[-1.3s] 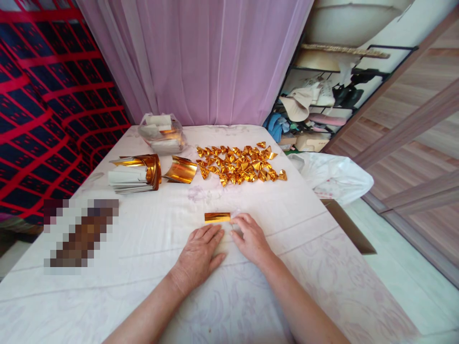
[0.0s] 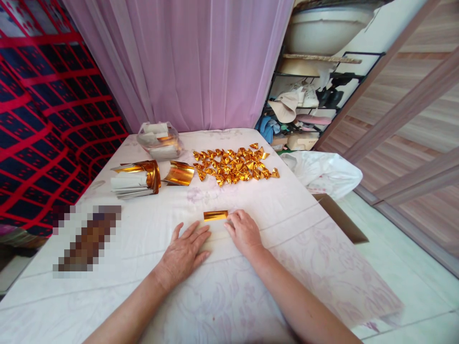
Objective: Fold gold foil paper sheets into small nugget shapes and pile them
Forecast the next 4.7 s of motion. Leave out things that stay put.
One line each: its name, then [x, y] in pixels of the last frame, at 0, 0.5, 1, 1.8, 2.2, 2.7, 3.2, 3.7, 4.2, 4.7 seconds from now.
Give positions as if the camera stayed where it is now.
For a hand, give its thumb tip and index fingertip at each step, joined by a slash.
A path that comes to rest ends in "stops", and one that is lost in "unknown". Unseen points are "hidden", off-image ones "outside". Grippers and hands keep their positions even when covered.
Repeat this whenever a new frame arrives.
left hand: [208, 251]/[211, 235] [209, 250]/[211, 234] [208, 250]/[210, 235] [209, 232]/[210, 220] [208, 232]/[211, 222] [207, 231]/[212, 222] [208, 232]/[216, 224] [208, 232]/[214, 229] [217, 241]/[221, 230] [224, 236]/[218, 217]
right hand: [228, 223]/[228, 220] [214, 247]/[209, 227] [228, 247]/[223, 227] [231, 226]/[228, 221] [235, 221]/[231, 220] [235, 219]/[228, 215] [234, 221]/[226, 218] [233, 223]/[227, 223] [236, 214]/[235, 220] [222, 224]/[219, 228]

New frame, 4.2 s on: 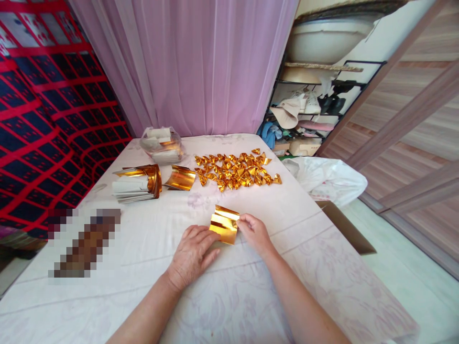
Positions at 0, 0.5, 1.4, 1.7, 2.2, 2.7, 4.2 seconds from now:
gold foil sheet with white back: [224, 225] [215, 221] [216, 236] [220, 235] [222, 236] [224, 236] [219, 236]
left hand: [218, 248]/[221, 237] [224, 244]/[219, 224] [204, 237]/[197, 214] [210, 241]/[216, 235] [214, 245]/[219, 241] [218, 250]/[222, 239] [210, 240]/[211, 231]
right hand: [237, 220]/[236, 226] [223, 231]/[220, 235] [229, 230]/[229, 232] [231, 230]/[231, 231] [242, 244]/[232, 239] [241, 246]/[227, 242] [230, 233]/[232, 240]

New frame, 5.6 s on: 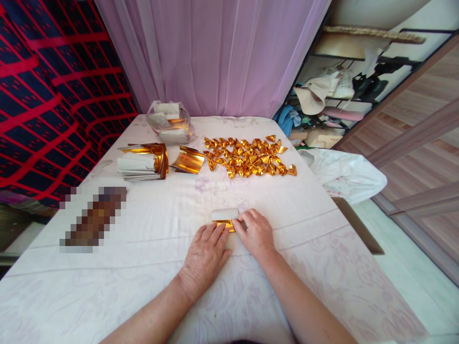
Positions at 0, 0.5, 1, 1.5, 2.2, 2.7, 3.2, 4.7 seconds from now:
left hand: [229, 247]/[229, 230] [229, 247]/[230, 230] [229, 247]/[230, 231] [230, 247]/[229, 230] [229, 247]/[231, 231] [230, 247]/[231, 232] [229, 246]/[232, 231] [214, 235]/[220, 228]
right hand: [236, 219]/[239, 223] [245, 221]/[240, 221] [241, 226]/[236, 223] [241, 225]/[237, 223] [239, 226]/[239, 223] [244, 227]/[240, 224] [235, 223]/[232, 225] [235, 228]/[230, 227]

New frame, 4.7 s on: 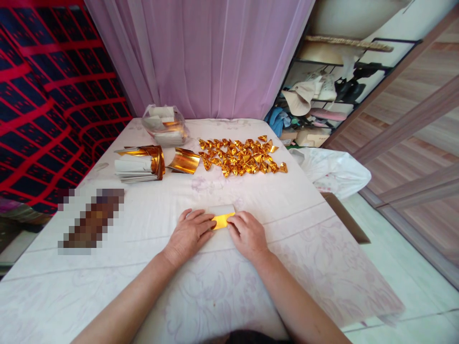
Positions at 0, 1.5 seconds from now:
right hand: [231, 223]/[227, 223] [231, 230]/[229, 234]

